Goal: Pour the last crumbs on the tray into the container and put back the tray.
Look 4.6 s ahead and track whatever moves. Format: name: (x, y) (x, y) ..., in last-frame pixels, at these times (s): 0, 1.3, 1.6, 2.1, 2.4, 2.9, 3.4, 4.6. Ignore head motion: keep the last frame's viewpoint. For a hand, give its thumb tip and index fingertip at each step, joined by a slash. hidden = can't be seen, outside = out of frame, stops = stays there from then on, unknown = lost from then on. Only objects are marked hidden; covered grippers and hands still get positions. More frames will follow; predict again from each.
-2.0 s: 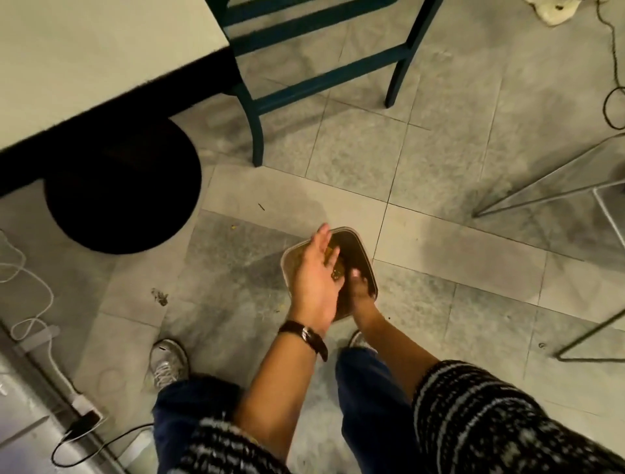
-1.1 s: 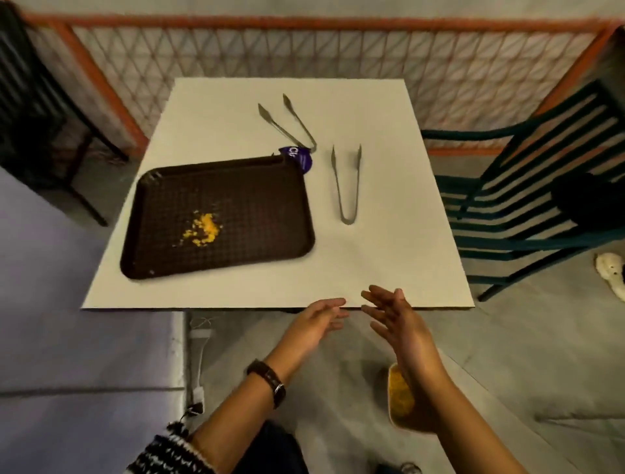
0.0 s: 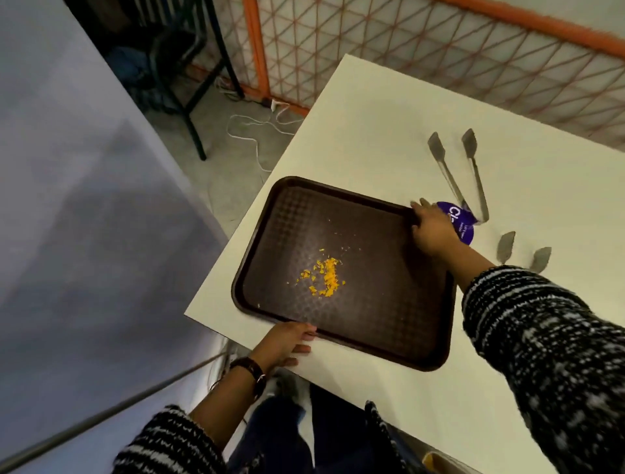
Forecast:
dark brown plastic tray: (347, 271) (360, 454) outside outside outside outside outside outside
left hand: (310, 323)/(318, 331) (263, 449)/(271, 433) outside outside outside outside outside outside
right hand: (415, 227)/(414, 203) outside outside outside outside outside outside outside

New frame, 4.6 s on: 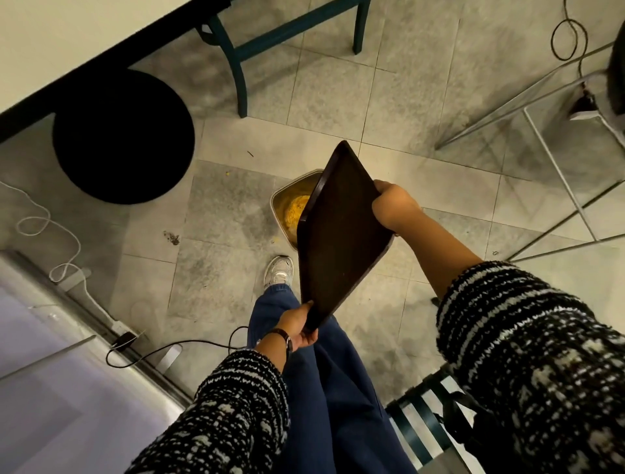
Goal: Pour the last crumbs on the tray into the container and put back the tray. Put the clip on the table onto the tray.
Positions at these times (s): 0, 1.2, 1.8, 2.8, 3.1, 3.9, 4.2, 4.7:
dark brown plastic tray: (342, 233) (62, 195) outside outside outside outside outside outside
left hand: (318, 304)/(318, 313) outside outside outside outside outside outside outside
right hand: (383, 205)/(367, 190) (590, 181)/outside outside outside outside outside outside outside

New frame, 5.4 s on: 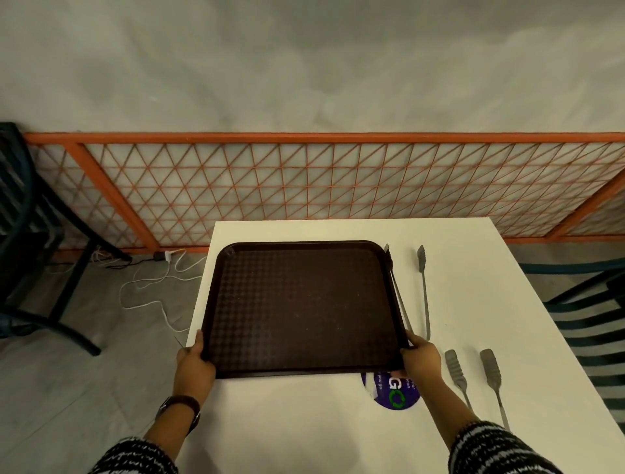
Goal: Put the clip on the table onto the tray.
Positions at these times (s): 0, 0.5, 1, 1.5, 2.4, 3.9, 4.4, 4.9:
metal tongs: (412, 293) (412, 293) (408, 288) (411, 279) (272, 302) (266, 303) stops
metal tongs: (483, 396) (483, 396) (483, 396) (483, 396) (483, 396) (487, 415) (407, 337) (340, 293)
left hand: (199, 363)/(195, 328) (202, 363)/(193, 334) (215, 369)/(198, 352) (215, 371)/(198, 355) (215, 369)/(200, 354) (295, 457)/(295, 431) (262, 432)/(268, 409) (222, 419)/(231, 399)
right hand: (399, 354)/(405, 334) (401, 346)/(408, 333) (403, 317)/(425, 303) (407, 312)/(430, 305) (261, 334)/(292, 318) (476, 449)/(515, 436) (393, 369)/(422, 356) (327, 318)/(355, 303)

